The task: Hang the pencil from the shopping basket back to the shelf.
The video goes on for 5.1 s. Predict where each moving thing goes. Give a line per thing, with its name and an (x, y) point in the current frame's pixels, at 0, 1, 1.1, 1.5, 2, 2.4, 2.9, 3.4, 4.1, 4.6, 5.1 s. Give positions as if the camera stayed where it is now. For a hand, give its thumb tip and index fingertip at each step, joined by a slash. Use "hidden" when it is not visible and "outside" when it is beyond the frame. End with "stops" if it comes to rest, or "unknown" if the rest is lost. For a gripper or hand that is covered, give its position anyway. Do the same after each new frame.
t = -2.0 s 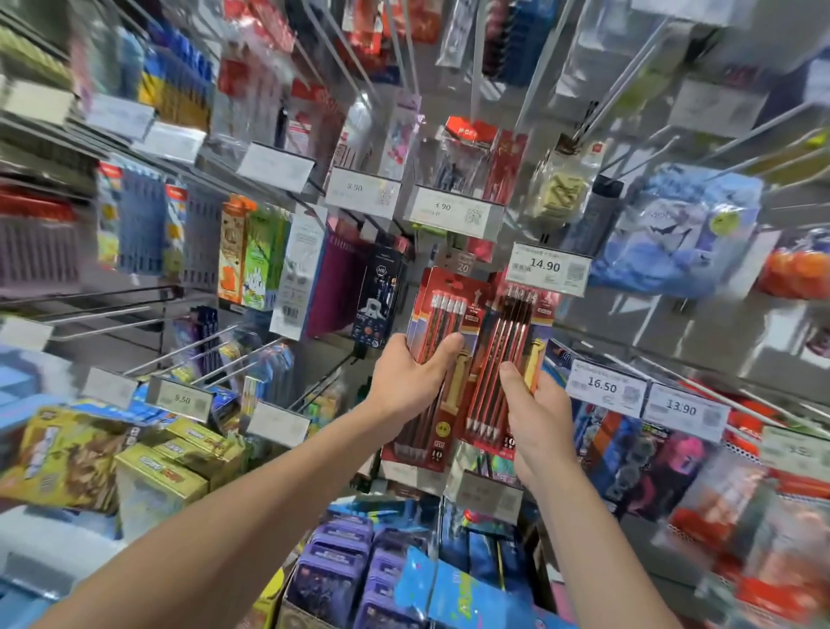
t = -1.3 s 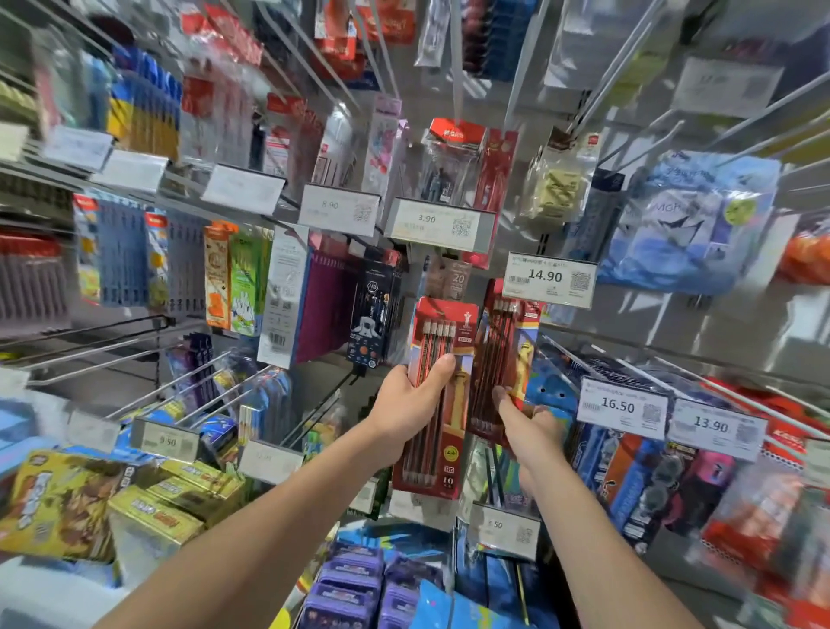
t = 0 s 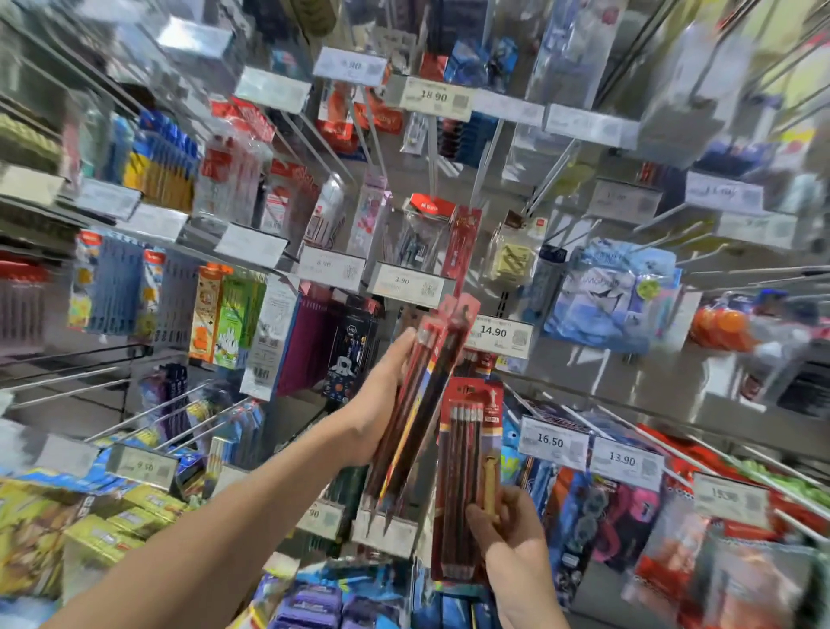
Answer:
red pencil pack: (468, 477) (465, 446) (462, 456) (471, 425) (476, 413) (479, 424) (475, 417) (482, 420) (471, 386) (473, 363) (473, 363)
red pencil pack: (412, 415) (447, 360) (453, 370) (431, 417) (411, 418) (390, 410) (366, 398) (372, 402) (399, 415) (420, 406) (437, 440)
14.90 flip-up price tag: (499, 336) (522, 309) (518, 308) (504, 301) stops
left hand: (417, 332)/(454, 371) (428, 288)/(456, 318) (458, 290)/(479, 318) (482, 381)/(473, 294) (466, 402)/(469, 298) (451, 411)/(467, 296) (442, 411)/(472, 292) (441, 413)/(469, 291) (460, 408)/(470, 298) (467, 396)/(466, 299) (454, 363)/(471, 295)
right hand: (465, 515)/(479, 506) (467, 472)/(478, 458) (468, 466)/(478, 453) (470, 467)/(477, 446) (472, 465)/(476, 455) (480, 457)/(497, 444) (476, 449)/(479, 433) (482, 449)/(478, 452) (463, 420)/(473, 417) (413, 470)/(418, 461) (466, 459)/(469, 441)

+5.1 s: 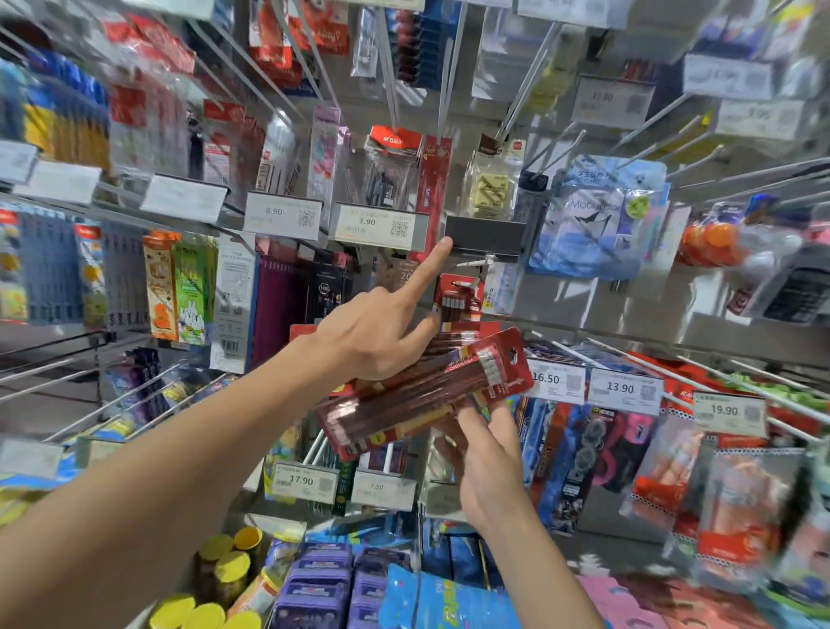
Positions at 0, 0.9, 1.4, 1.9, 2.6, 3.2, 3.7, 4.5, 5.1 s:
red pencil pack: (425, 393) (441, 370) (436, 364) (456, 365) (460, 310) hidden hidden hidden hidden
red pencil pack: (389, 363) (275, 307) (278, 313) (365, 354) (402, 390) (458, 378) (453, 369) (457, 356) (454, 355)
14.90 flip-up price tag: (484, 235) (483, 237) (484, 236) (479, 273) (479, 273) (488, 241) (485, 235) (485, 237) (479, 273)
left hand: (436, 309)/(447, 230) (406, 293)/(438, 222) (406, 297)/(437, 222) (387, 305)/(399, 263) (407, 320)/(390, 355) (428, 298)/(456, 239) (444, 326)/(457, 229) (436, 327)/(449, 237) (402, 417)/(399, 352)
right hand: (459, 409)/(460, 390) (480, 343)/(485, 341) (468, 354)/(452, 370) (457, 374)/(468, 380) (401, 448)/(409, 420) (454, 391)/(462, 383) (452, 360)/(451, 362) (462, 352)/(471, 366) (446, 439)/(450, 438)

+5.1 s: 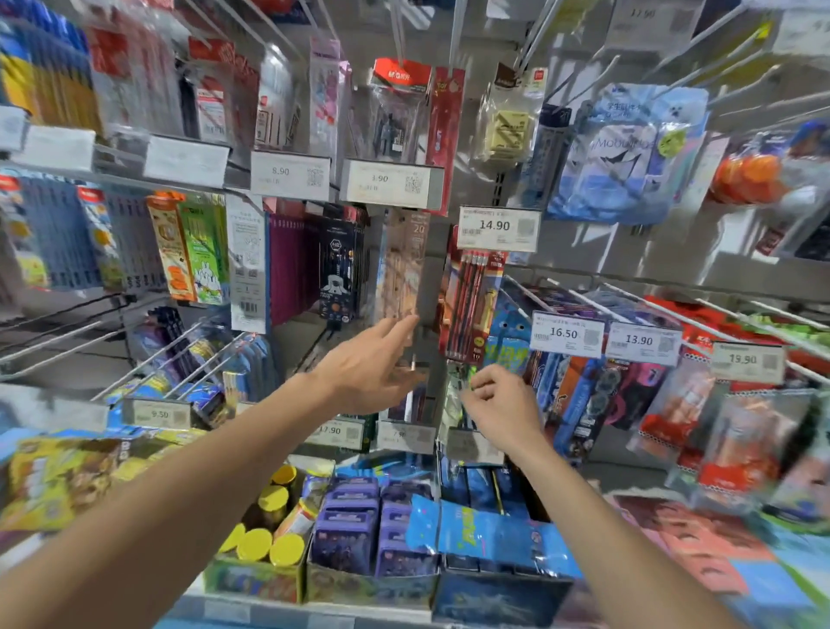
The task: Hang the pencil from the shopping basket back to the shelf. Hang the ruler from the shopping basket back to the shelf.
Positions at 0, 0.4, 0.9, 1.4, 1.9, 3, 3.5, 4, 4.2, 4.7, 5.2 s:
left hand: (422, 373)/(416, 309) (380, 378)/(374, 325) outside/(193, 35) unknown
right hand: (464, 391)/(468, 391) (434, 375)/(447, 363) outside/(331, 36) unknown

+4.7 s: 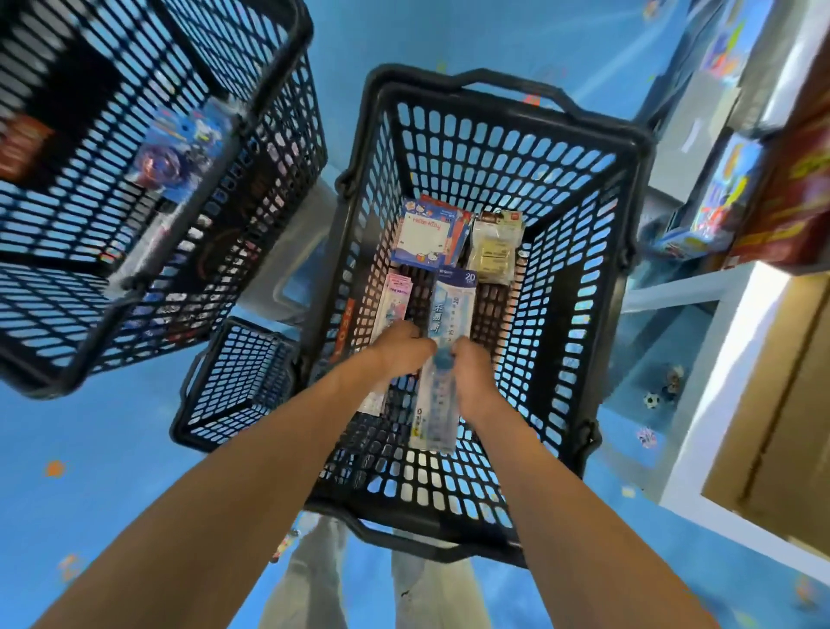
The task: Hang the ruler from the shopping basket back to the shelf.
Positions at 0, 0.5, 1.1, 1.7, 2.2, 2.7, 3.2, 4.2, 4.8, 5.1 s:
blue packaged ruler: (444, 359) (341, 334) outside hidden hidden hidden outside outside outside outside
left hand: (430, 344)/(425, 339) (324, 335)/(336, 315) outside unknown
right hand: (447, 346)/(444, 355) (316, 346)/(331, 320) outside unknown

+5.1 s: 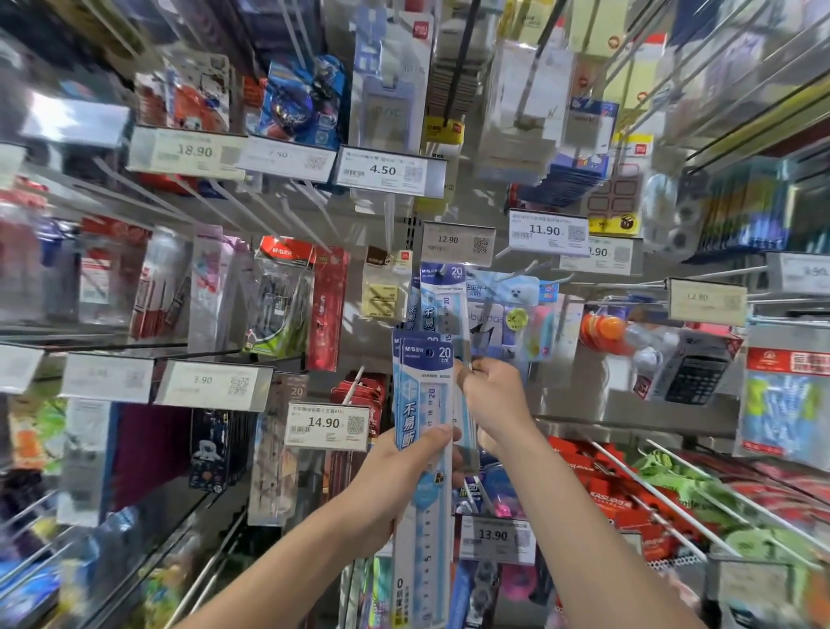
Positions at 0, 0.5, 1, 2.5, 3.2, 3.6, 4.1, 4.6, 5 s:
blue packaged ruler: (424, 482) (430, 484) (430, 480) (451, 370) (454, 371) (453, 373) (449, 360) (431, 312) (431, 312)
blue packaged ruler: hidden hidden hidden (425, 501) (429, 503) (432, 501) (427, 491) (432, 489) (437, 487)
left hand: (447, 428)/(459, 435) (435, 417)/(453, 440) (439, 402)/(457, 419) (453, 418)/(452, 420) (458, 415)/(451, 421) (455, 410)/(451, 415) (434, 415)/(431, 431) (444, 435)/(447, 440) (455, 435)/(457, 442)
right hand: (451, 363)/(450, 368) (460, 376)/(463, 386) (436, 465)/(444, 416) (451, 353)/(446, 340) (451, 349)/(456, 364) (449, 357)/(457, 373) (455, 349)/(469, 356) (466, 373)/(465, 393) (440, 392)/(442, 406)

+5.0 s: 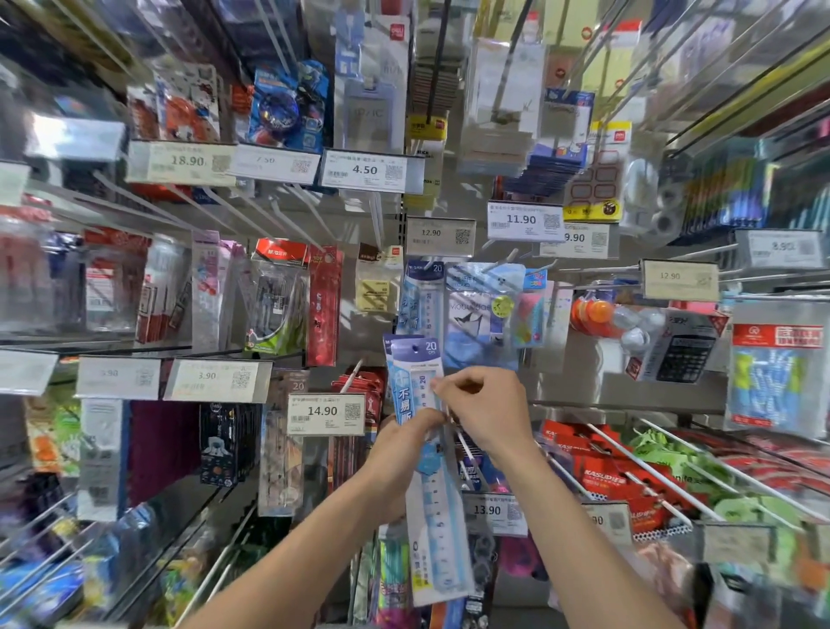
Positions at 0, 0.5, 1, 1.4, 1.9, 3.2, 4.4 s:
blue packaged ruler: (432, 467) (438, 392) (438, 356) (438, 353) (438, 349) hidden hidden
blue packaged ruler: hidden (403, 419) (422, 474) (422, 470) (413, 471) (435, 356) (416, 336)
left hand: (448, 418)/(450, 425) (444, 387)/(437, 393) (430, 390)/(439, 398) (432, 395)/(431, 401) (423, 411)/(427, 435) (429, 400)/(442, 401) (436, 429)/(431, 414)
right hand: (431, 378)/(434, 391) (431, 341)/(451, 375) (439, 310)/(445, 335) (433, 314)/(447, 324) (438, 311)/(466, 331) (446, 295)/(442, 312) (432, 375)/(445, 385)

